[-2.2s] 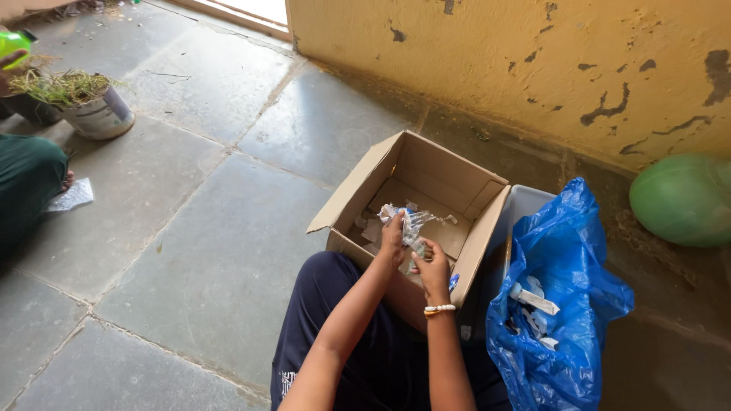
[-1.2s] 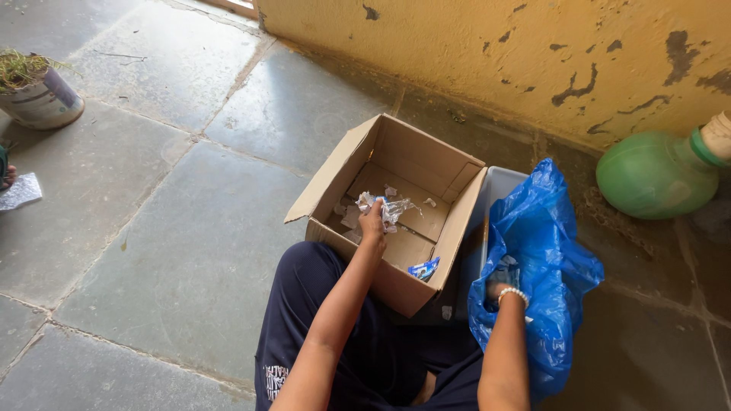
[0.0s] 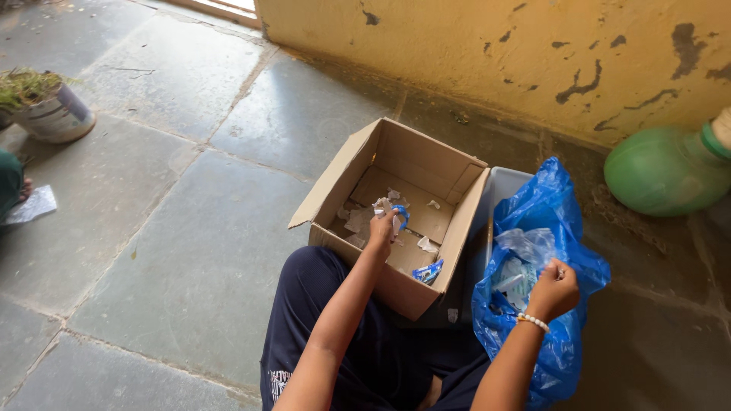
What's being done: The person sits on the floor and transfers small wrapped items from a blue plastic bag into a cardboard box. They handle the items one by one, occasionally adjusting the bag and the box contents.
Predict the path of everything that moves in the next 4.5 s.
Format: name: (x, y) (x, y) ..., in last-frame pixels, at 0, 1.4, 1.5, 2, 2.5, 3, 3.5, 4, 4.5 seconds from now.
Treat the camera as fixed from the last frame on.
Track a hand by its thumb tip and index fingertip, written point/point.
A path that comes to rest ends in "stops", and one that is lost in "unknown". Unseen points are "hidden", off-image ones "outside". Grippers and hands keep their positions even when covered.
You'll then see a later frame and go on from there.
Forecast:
bunch of crumpled paper and wrapper scraps: (388, 212) (407, 220) (400, 215) (398, 214) (400, 215) (412, 222) (423, 244) (414, 237) (419, 238)
thin blue wrapper strip: (401, 215) (446, 221) (475, 226) hidden hidden hidden hidden hidden hidden
white and brown paper scrap: hidden hidden hidden hidden hidden hidden (427, 246) (487, 244) (528, 298)
left hand: (395, 210)/(394, 215) (422, 229)/(418, 234) (414, 222)/(411, 227) (410, 221)/(406, 226) (412, 224)/(409, 228) (421, 235)/(419, 233) (430, 261)/(426, 258) (426, 240)/(423, 245) (428, 244)/(426, 246)
right hand: (545, 262)/(546, 259) (459, 228)/(460, 223) (486, 231)/(488, 226) (471, 290)/(466, 286) (397, 319)/(414, 312) (445, 316)/(445, 321) (433, 247)/(439, 245) (492, 257)/(497, 253) (449, 247)/(457, 237)

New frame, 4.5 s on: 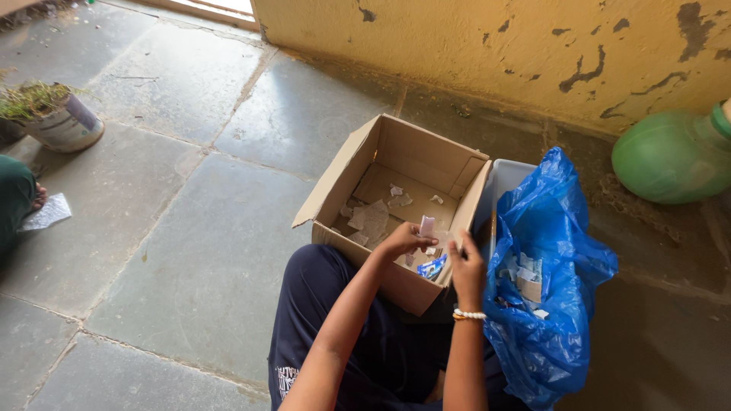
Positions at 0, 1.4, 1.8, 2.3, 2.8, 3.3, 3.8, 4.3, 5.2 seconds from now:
bunch of crumpled paper and wrapper scraps: (424, 235) (432, 235) (426, 239) (416, 235) (411, 235) (405, 231) (426, 241) (426, 238) (430, 229)
small white paper slip: (427, 226) (438, 233) (515, 256) (542, 278) (542, 278) hidden hidden hidden hidden
crumpled white paper scrap: hidden hidden hidden (419, 239) (415, 238) (527, 275) (520, 277) hidden hidden
left hand: (434, 241)/(431, 243) (438, 243)/(436, 240) (436, 243)/(436, 238) (418, 213)/(427, 217) (410, 213)/(417, 215) (402, 213)/(410, 215) (424, 219)/(435, 224) (434, 236)/(427, 218) (423, 230)/(433, 218)
right hand: (454, 243)/(463, 233) (438, 236)/(445, 229) (504, 255)/(513, 250) (418, 240)/(425, 228) (413, 240)/(418, 233) (494, 253)/(512, 259) (424, 244)/(432, 233) (516, 253)/(541, 256) (451, 243)/(460, 233)

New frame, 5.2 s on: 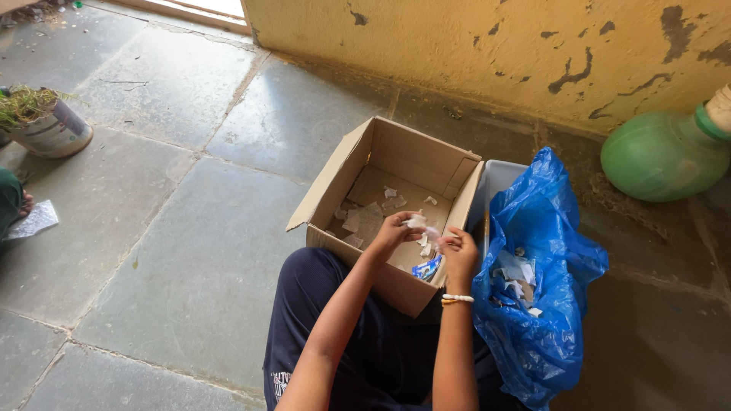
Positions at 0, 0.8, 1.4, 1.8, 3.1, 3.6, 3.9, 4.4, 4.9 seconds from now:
open cardboard box: (389, 209) (389, 209) (389, 209) (389, 209) (410, 194) (407, 191) (400, 196) (396, 211) (391, 213)
blue printed snack wrapper: (426, 268) (426, 268) (426, 268) (426, 268) (426, 268) (433, 255) (442, 245) (454, 241) (445, 221)
left hand: (413, 227)/(423, 215) (419, 237)/(424, 231) (418, 228)/(421, 222) (420, 225)/(420, 221) (433, 263)/(439, 241) (421, 271)/(424, 262) (424, 283)/(425, 279) (435, 262)/(432, 258) (441, 250)/(442, 247)
right hand: (442, 240)/(450, 229) (414, 243)/(415, 235) (431, 246)/(441, 232) (488, 248)/(490, 238) (432, 255)/(430, 250) (431, 254)/(428, 248) (428, 257)/(426, 253) (428, 267)/(426, 262) (443, 237)/(450, 228)

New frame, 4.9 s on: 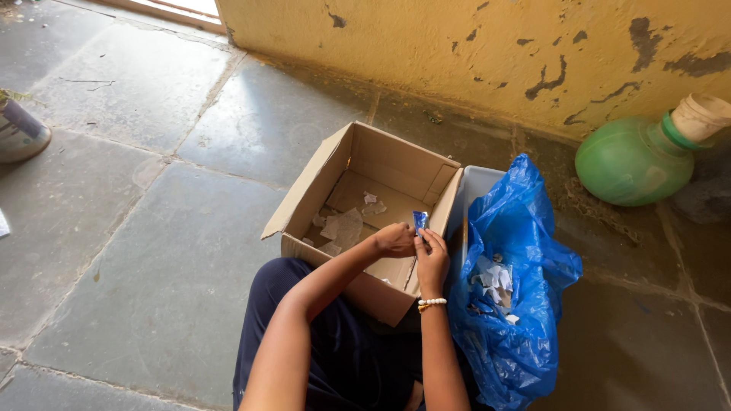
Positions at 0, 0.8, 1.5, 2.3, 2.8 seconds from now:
open cardboard box: (369, 218) (369, 218) (369, 218) (369, 218) (372, 198)
blue printed snack wrapper: (420, 221) (451, 245) (479, 267) stops
left hand: (416, 250)/(417, 247) (412, 223)/(411, 217) (403, 225)/(408, 233) (419, 246)/(419, 239) (374, 191)/(378, 180)
right hand: (416, 238)/(423, 229) (487, 253)/(498, 243) (406, 243)/(404, 238) (422, 246)/(424, 235) (406, 246)/(405, 243)

